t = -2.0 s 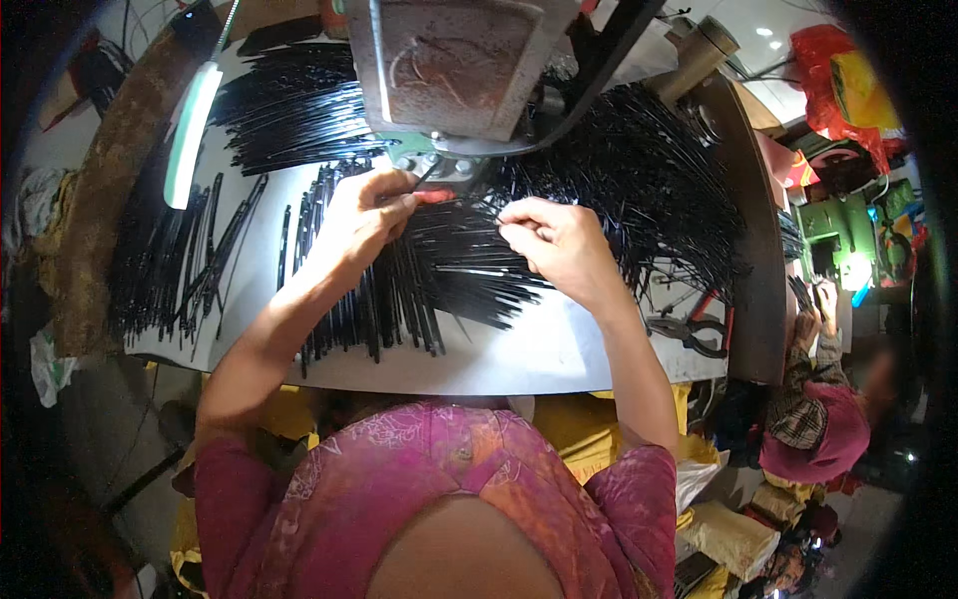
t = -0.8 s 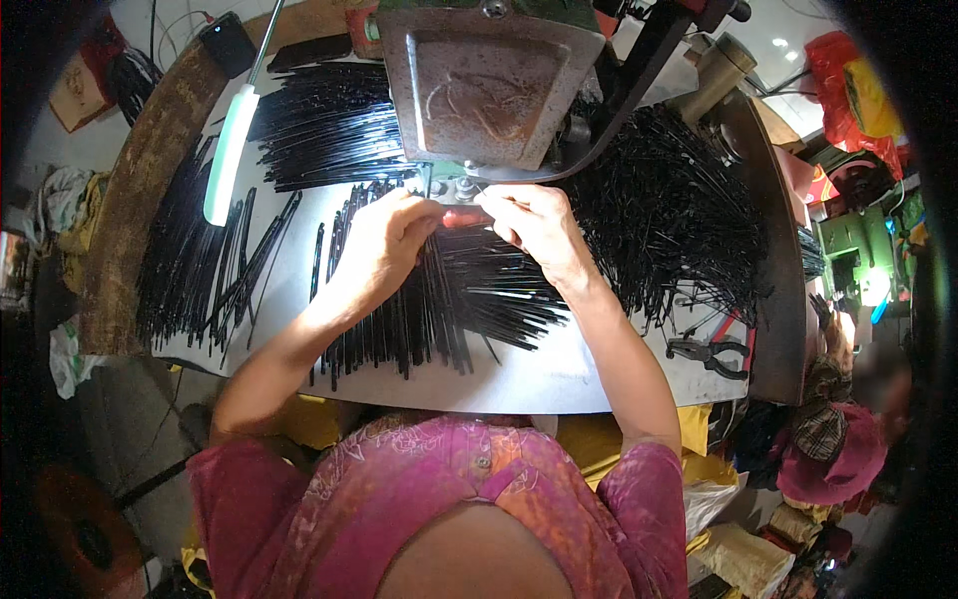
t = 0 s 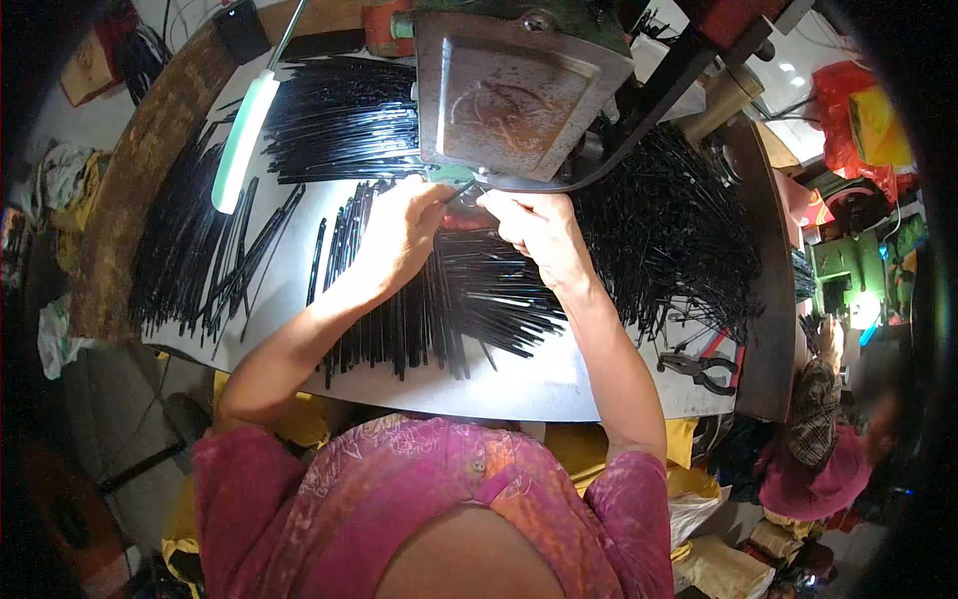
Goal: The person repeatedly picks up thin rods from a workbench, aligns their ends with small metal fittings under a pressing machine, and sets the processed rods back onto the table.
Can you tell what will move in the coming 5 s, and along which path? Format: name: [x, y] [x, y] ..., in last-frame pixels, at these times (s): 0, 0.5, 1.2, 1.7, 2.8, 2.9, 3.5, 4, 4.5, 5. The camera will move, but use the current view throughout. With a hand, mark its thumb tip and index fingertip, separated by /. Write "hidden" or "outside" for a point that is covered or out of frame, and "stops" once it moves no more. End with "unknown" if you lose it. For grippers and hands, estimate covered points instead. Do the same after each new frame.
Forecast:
short black metal rod: [454, 195] [456, 193] [527, 231] [546, 221] [546, 205] [546, 205] [546, 201] [548, 201] [504, 205] [457, 211]
thin black linking rod: [500, 199] [499, 200] [531, 227] [523, 226] hidden hidden hidden hidden hidden hidden
long black channel rod: [332, 247] [332, 247] [313, 282] [382, 235] [412, 219] [412, 219] [418, 218] [417, 215] [421, 224] [426, 234]
left hand: [438, 206]/[451, 194] [434, 205]/[450, 190] [314, 253]/[300, 258] [393, 223]/[396, 213] [439, 210]/[442, 193] [435, 214]/[441, 195] [439, 211]/[445, 192] [434, 211]/[444, 188] [416, 210]/[421, 199] [416, 247]/[410, 265]
right hand: [492, 201]/[481, 203] [492, 202]/[481, 205] [532, 202]/[519, 214] [549, 206]/[540, 210] [526, 198]/[520, 191] [525, 195]/[518, 188] [526, 198]/[513, 187] [521, 199]/[515, 184] [512, 201]/[504, 201] [431, 237]/[436, 241]

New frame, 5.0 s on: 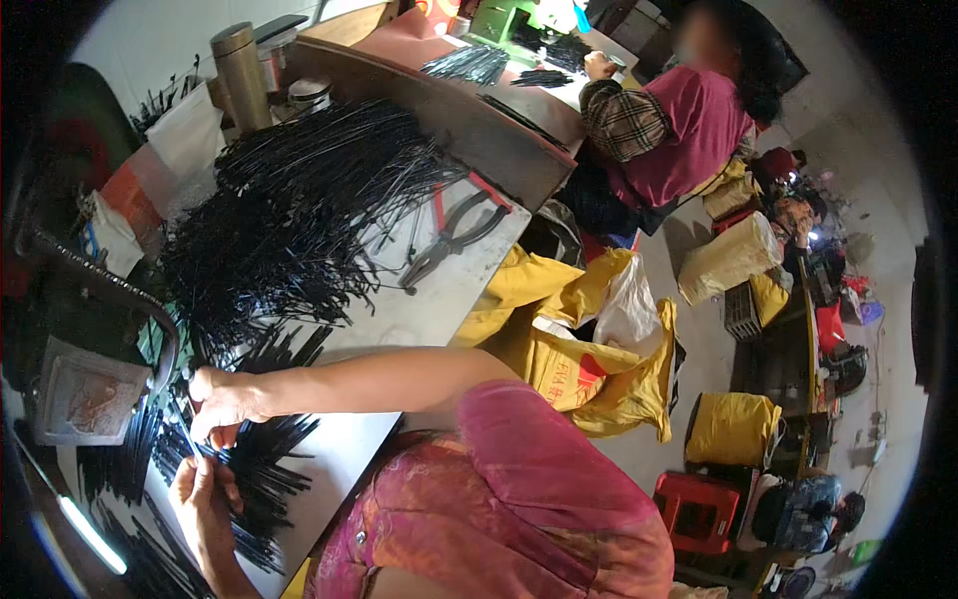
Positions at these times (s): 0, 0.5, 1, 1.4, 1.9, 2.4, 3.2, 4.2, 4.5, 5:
short black metal rod: [189, 407] [196, 394] hidden hidden hidden hidden [221, 421] hidden hidden hidden
long black channel rod: [192, 446] [199, 440] [211, 458] [189, 432] [165, 400] [174, 392] [217, 408] [212, 458] [222, 458] [221, 454]
thin black wire rib: hidden hidden hidden hidden hidden hidden [382, 264] [258, 382] [249, 387] [251, 386]
left hand: [200, 457]/[212, 468] [202, 452]/[213, 466] [197, 445]/[179, 426] [157, 421]/[164, 405] [153, 406]/[164, 402] [162, 400]/[174, 399] [167, 424]/[178, 415] [190, 428]/[185, 408] [196, 428]/[182, 393] [192, 418]/[177, 387]
right hand: [198, 441]/[206, 435] [197, 429]/[201, 428] [188, 349]/[194, 352] [180, 354]/[179, 364] [196, 329]/[188, 338] [203, 332]/[195, 343] [369, 245]/[360, 241] [187, 387]/[198, 387] stops

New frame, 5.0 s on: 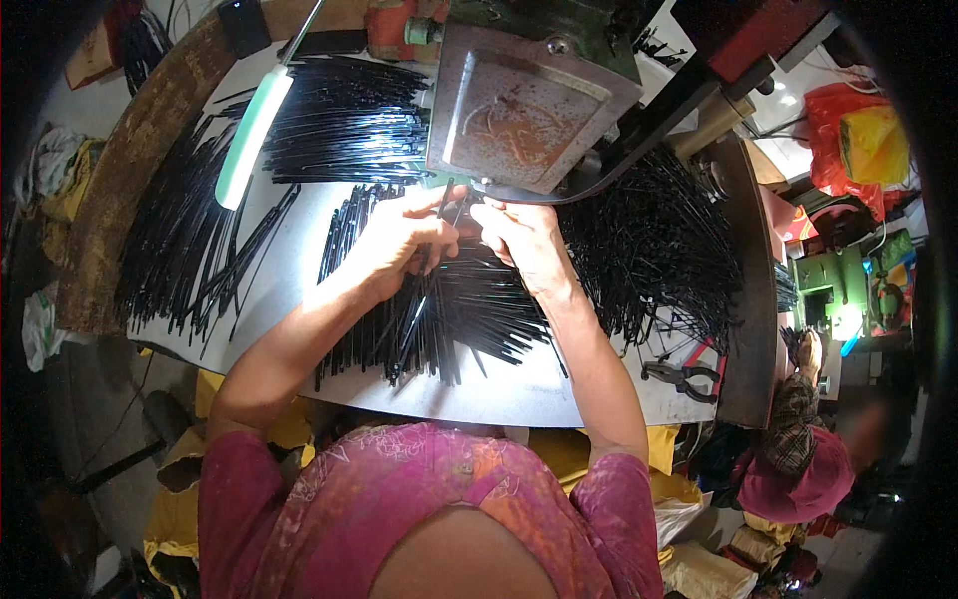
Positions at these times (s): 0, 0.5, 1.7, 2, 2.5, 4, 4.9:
long black channel rod: [424, 273] [427, 270] [425, 271] [418, 269] [426, 268] [233, 203] hidden
thin black wire rib: [531, 289] [529, 293] [477, 279] [481, 288] [472, 288] [588, 299] [515, 285]
left hand: [456, 231]/[460, 193] [457, 234]/[457, 193] [459, 221]/[445, 220] [458, 223]/[443, 222] [463, 214]/[445, 212] [241, 207]/[239, 190] [480, 274]/[475, 272]
right hand: [479, 208]/[488, 218] [478, 206]/[484, 219] [475, 211]/[471, 225] [476, 210]/[472, 224] [472, 207]/[468, 223] [565, 244]/[558, 248] [511, 260]/[499, 259]

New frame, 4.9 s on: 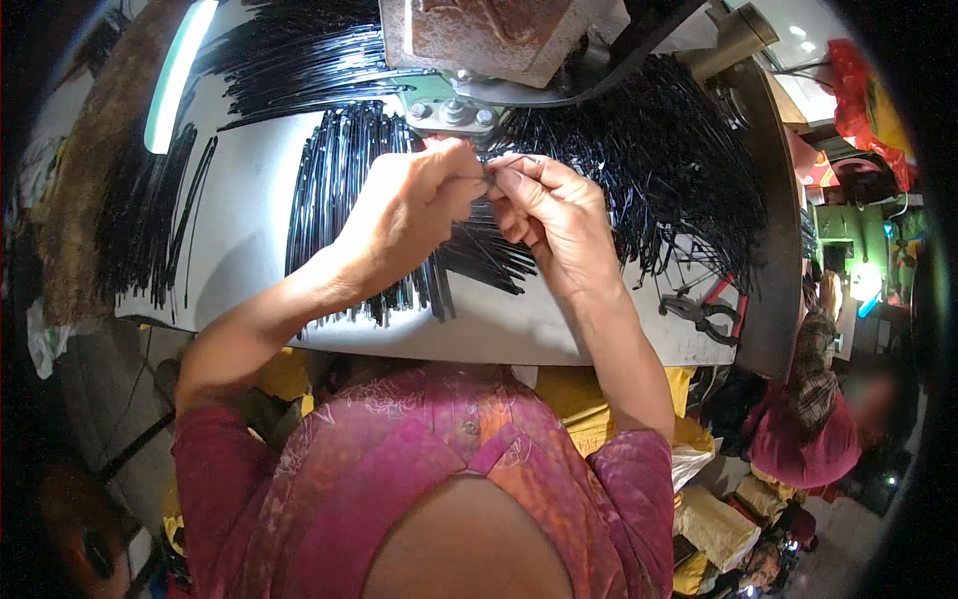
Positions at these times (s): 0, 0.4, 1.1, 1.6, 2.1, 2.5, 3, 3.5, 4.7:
short black metal rod: hidden [477, 220] [422, 120] [433, 117] [446, 128] [457, 137] hidden hidden hidden
thin black linking rod: hidden [566, 177] [478, 122] [494, 129] hidden hidden hidden hidden hidden
left hand: [470, 191]/[464, 189] [470, 254]/[482, 242] [396, 138]/[409, 118] [406, 132]/[417, 115] [439, 159]/[446, 144] [467, 159]/[454, 166] [475, 141]/[467, 149] [439, 138]/[426, 130] [442, 128]/[445, 123]
right hand: [506, 173]/[491, 173] [583, 158]/[570, 163] [480, 130]/[479, 147] [493, 130]/[487, 140] [514, 138]/[501, 125] [512, 145]/[513, 146] [517, 139]/[500, 146] [464, 217]/[467, 209] [488, 189]/[476, 176]

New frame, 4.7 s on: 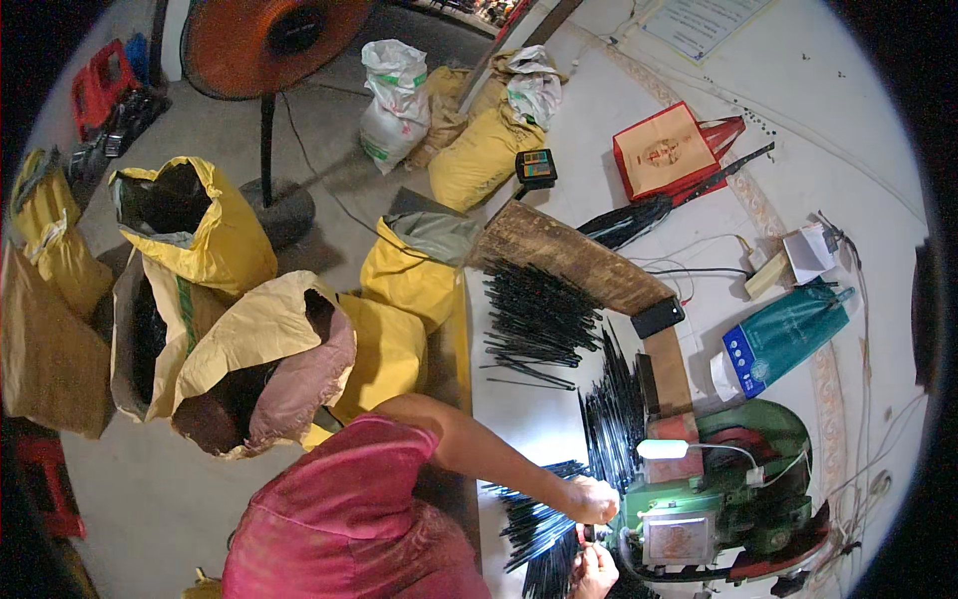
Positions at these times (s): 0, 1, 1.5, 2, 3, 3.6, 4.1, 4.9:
short black metal rod: hidden hidden hidden hidden [598, 509] [598, 509] [595, 508] [584, 544]
left hand: [600, 520]/[599, 519] [591, 534]/[586, 517] [586, 530]/[579, 513] [588, 527]/[591, 520] [594, 513]/[592, 508] [589, 507]/[588, 509] [588, 506]/[590, 503] [548, 445]/[542, 433]
right hand: [583, 552]/[588, 545] [596, 549]/[589, 546] [596, 552]/[589, 548] [598, 548]/[591, 544] [602, 539]/[595, 531] stops

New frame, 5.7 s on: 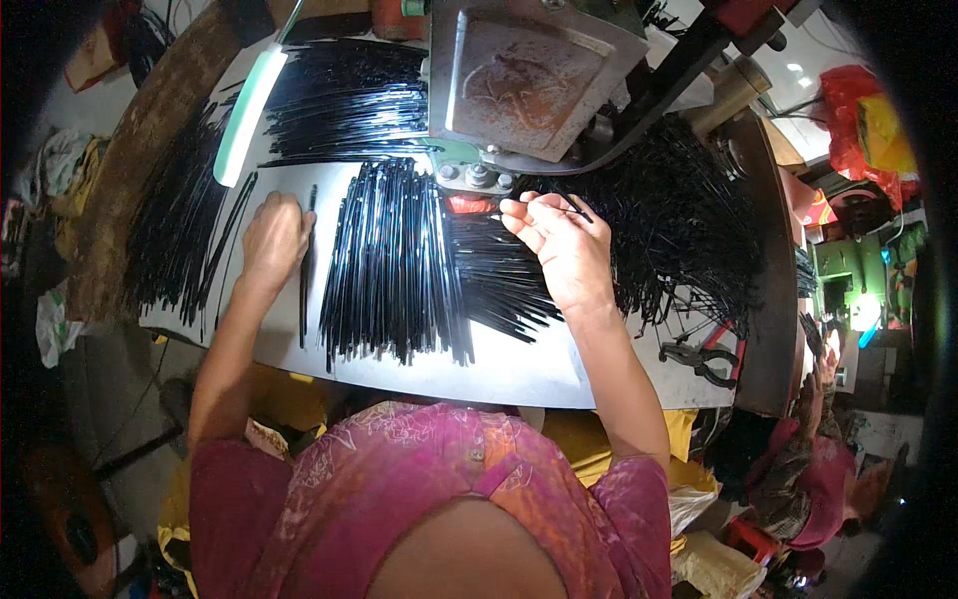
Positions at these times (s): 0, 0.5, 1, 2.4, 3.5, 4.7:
short black metal rod: [569, 211] [559, 188] [561, 186] [495, 195] [510, 202] hidden
thin black linking rod: [521, 214] [522, 194] [516, 185] [530, 204] hidden hidden
long black channel rod: [307, 267] [300, 268] [399, 211] [423, 220] [455, 229] [459, 166]
left hand: [309, 212]/[290, 213] [307, 221]/[290, 223] [436, 196]/[443, 173] [422, 236]/[412, 248] [454, 247]/[440, 258] [451, 150]/[455, 163]
right hand: [539, 202]/[535, 203] [535, 182]/[531, 176] [530, 180]/[522, 172] [503, 218]/[495, 226] [511, 205]/[491, 204] [540, 172]/[523, 165]

